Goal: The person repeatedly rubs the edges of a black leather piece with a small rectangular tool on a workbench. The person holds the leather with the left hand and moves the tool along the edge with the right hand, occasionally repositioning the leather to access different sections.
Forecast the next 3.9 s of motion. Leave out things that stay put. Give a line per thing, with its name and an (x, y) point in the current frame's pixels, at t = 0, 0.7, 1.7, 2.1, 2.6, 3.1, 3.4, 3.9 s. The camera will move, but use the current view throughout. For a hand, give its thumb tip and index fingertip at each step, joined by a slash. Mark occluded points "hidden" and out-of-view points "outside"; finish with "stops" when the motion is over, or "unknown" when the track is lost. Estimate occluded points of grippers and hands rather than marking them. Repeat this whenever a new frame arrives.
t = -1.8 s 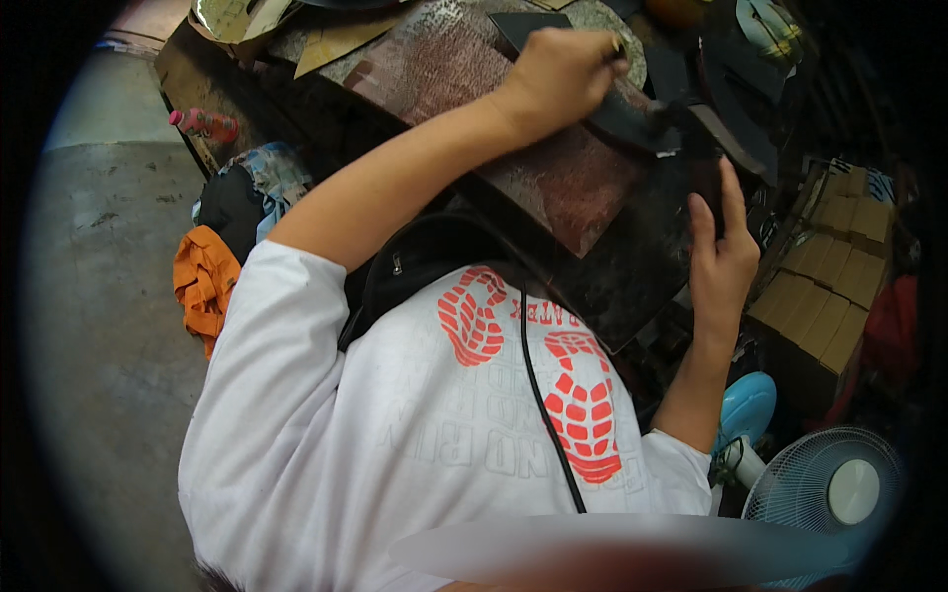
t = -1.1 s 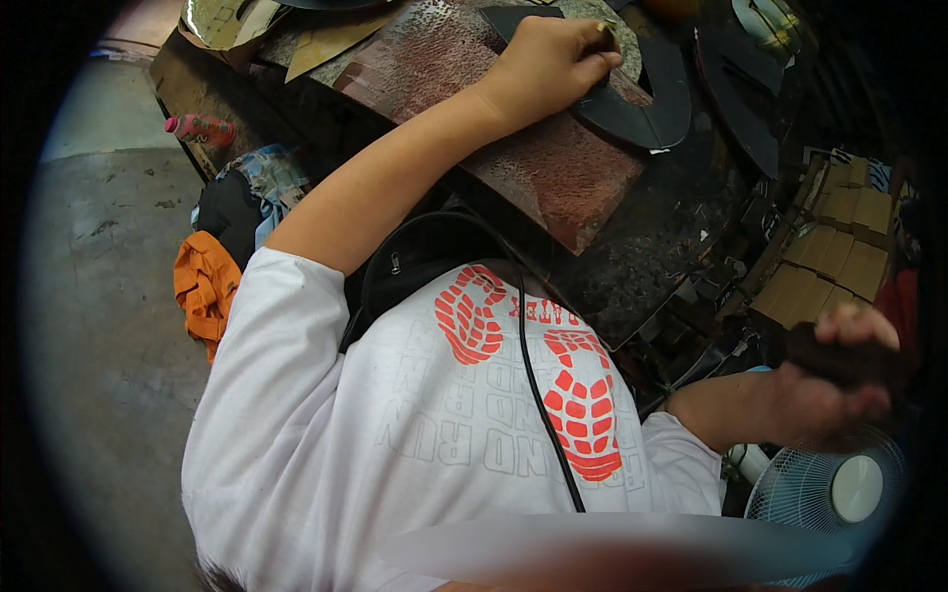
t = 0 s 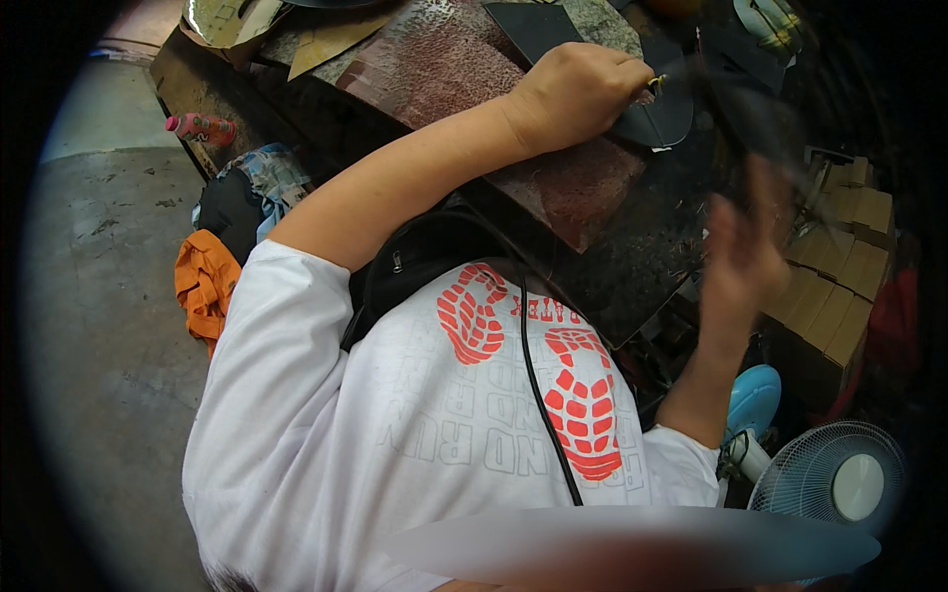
cobbler's hammer: (741, 148) (685, 155) (671, 140) (856, 314) (673, 139) (844, 295) (674, 137) (839, 266)
curved black leather piece: (652, 121) (623, 105) (604, 94) (641, 100) (607, 95) (643, 97) (607, 97) (639, 98)
small metal blade tool with yellow-tipped handle: (652, 86) (567, 7) (592, 35) (621, 52) (590, 39) (627, 50) (584, 33) (607, 35)
left hand: (639, 89)/(636, 74) (575, 18)/(573, 22) (597, 35)/(594, 24) (621, 61)/(615, 42) (586, 28)/(580, 37) (622, 61)/(614, 49) (594, 28)/(588, 33) (619, 52)/(612, 39)
right hand: (745, 222)/(756, 177) (679, 198)/(702, 163) (670, 191)/(692, 153) (857, 266)/(845, 161) (672, 185)/(696, 147) (836, 278)/(805, 204) (677, 176)/(702, 138) (827, 258)/(819, 186)

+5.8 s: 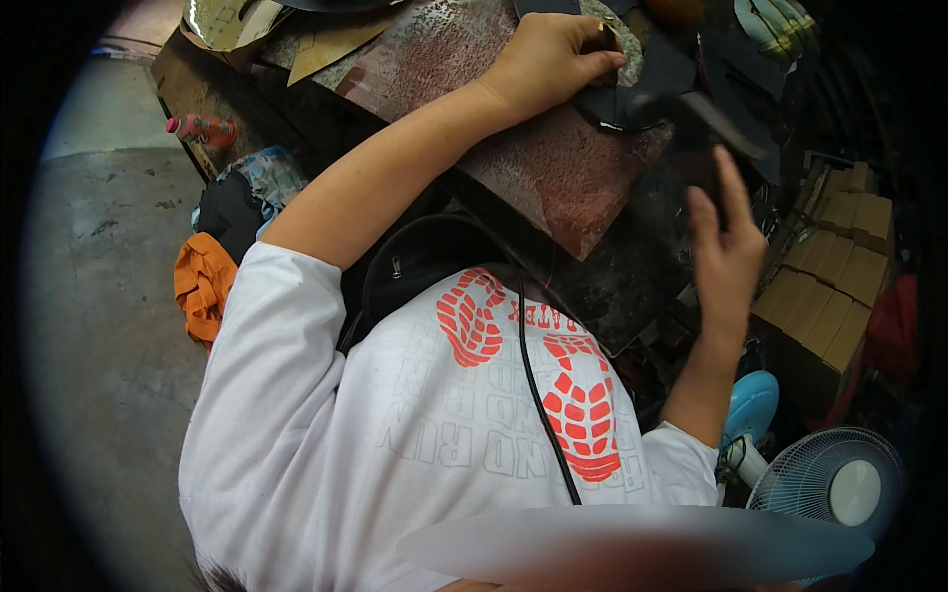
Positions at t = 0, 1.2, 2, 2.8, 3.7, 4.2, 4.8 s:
cobbler's hammer: (698, 148) (677, 144) (661, 130) (651, 117) (679, 138) (664, 131) (665, 132)
curved black leather piece: (618, 108) (610, 101) (614, 95) (574, 80) (590, 75) (574, 67) (581, 85)
small metal blade tool with yellow-tipped handle: (609, 43) (597, 39) (619, 28) (563, 22) (563, 21) outside (563, 34)
left hand: (618, 55)/(606, 56) (618, 41)/(614, 43) (631, 50)/(607, 39) outside (583, 3)/outside outside (563, 21)/(562, 28)
right hand: (703, 211)/(719, 178) (670, 185)/(697, 148) (658, 167)/(682, 126) (653, 155)/(672, 112) (677, 180)/(695, 140) (664, 169)/(686, 129) (663, 169)/(682, 134)

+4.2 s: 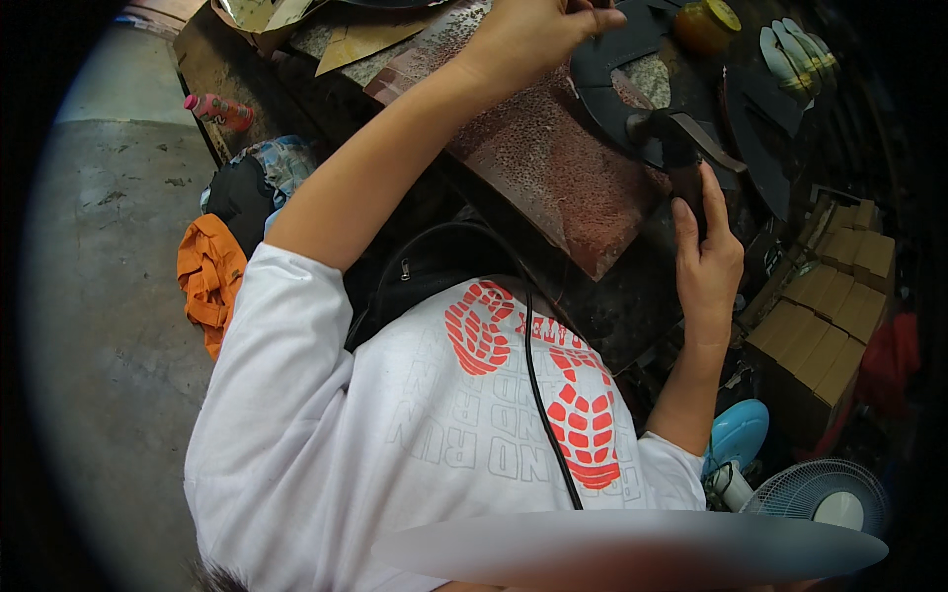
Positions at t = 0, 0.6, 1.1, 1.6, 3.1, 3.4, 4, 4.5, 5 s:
cobbler's hammer: (681, 163) (682, 163) (681, 162) (681, 164) (700, 164) (685, 167) (744, 164) (692, 168) (685, 165)
curved black leather piece: (600, 92) (605, 110) (601, 101) (606, 113) (625, 126) (615, 120) (652, 136) (608, 108) (602, 102)
small metal blade tool with yellow-tipped handle: (590, 7) (592, 58) (584, 38) (584, 53) (618, 64) (599, 58) (649, 91) (578, 51) (612, 43)
left hand: (607, 23)/(596, 21) (594, 45)/(591, 52) (588, 21)/(588, 30) (596, 56)/(594, 53) (621, 77)/(619, 63) (606, 65)/(602, 69) (637, 100)/(637, 86) (574, 46)/(581, 47) (615, 52)/(611, 52)
right hand: (677, 200)/(702, 162) (677, 200)/(698, 166) (675, 199)/(697, 167) (675, 201)/(700, 165) (691, 210)/(717, 172) (681, 212)/(708, 173) (758, 229)/(780, 181) (686, 204)/(707, 173) (680, 204)/(705, 168)

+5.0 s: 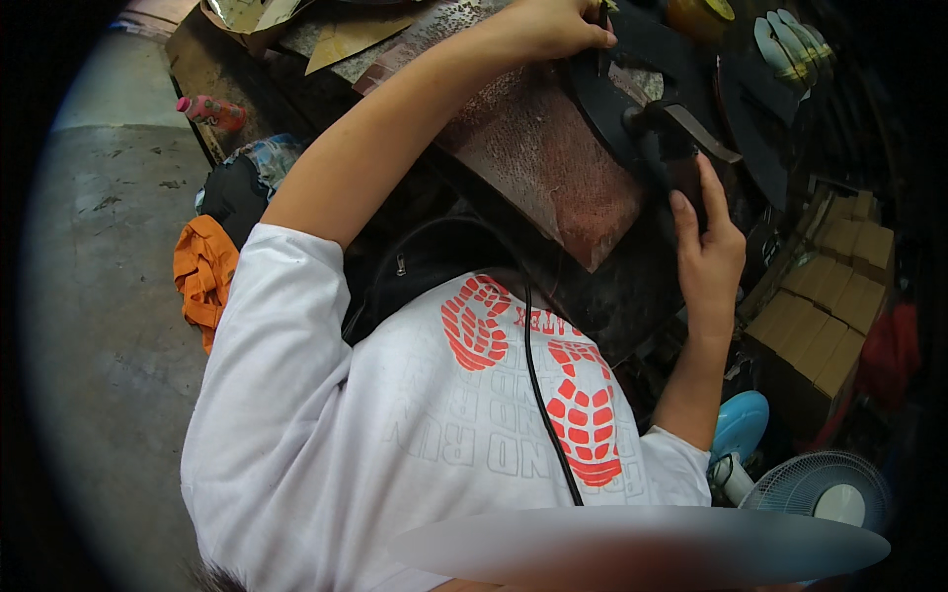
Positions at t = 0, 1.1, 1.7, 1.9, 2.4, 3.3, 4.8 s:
cobbler's hammer: (680, 154) (840, 232) (689, 152) (696, 151) (709, 154) (721, 159) (700, 165)
curved black leather piece: (595, 92) (625, 121) (610, 114) (613, 115) (625, 123) (636, 134) (623, 126)
small metal blade tool with yellow-tipped handle: (604, 33) (625, 53) (607, 56) (609, 51) (620, 52) (637, 77) (624, 70)
left hand: (607, 42)/(603, 42) (624, 64)/(621, 46) (607, 47)/(602, 53) (609, 54)/(602, 52) (624, 62)/(621, 52) (634, 77)/(631, 67) (631, 65)/(624, 60)
right hand: (676, 193)/(701, 157) (807, 233)/(807, 192) (688, 198)/(711, 160) (702, 199)/(725, 160) (699, 197)/(724, 159) (707, 195)/(731, 154) (694, 202)/(721, 166)

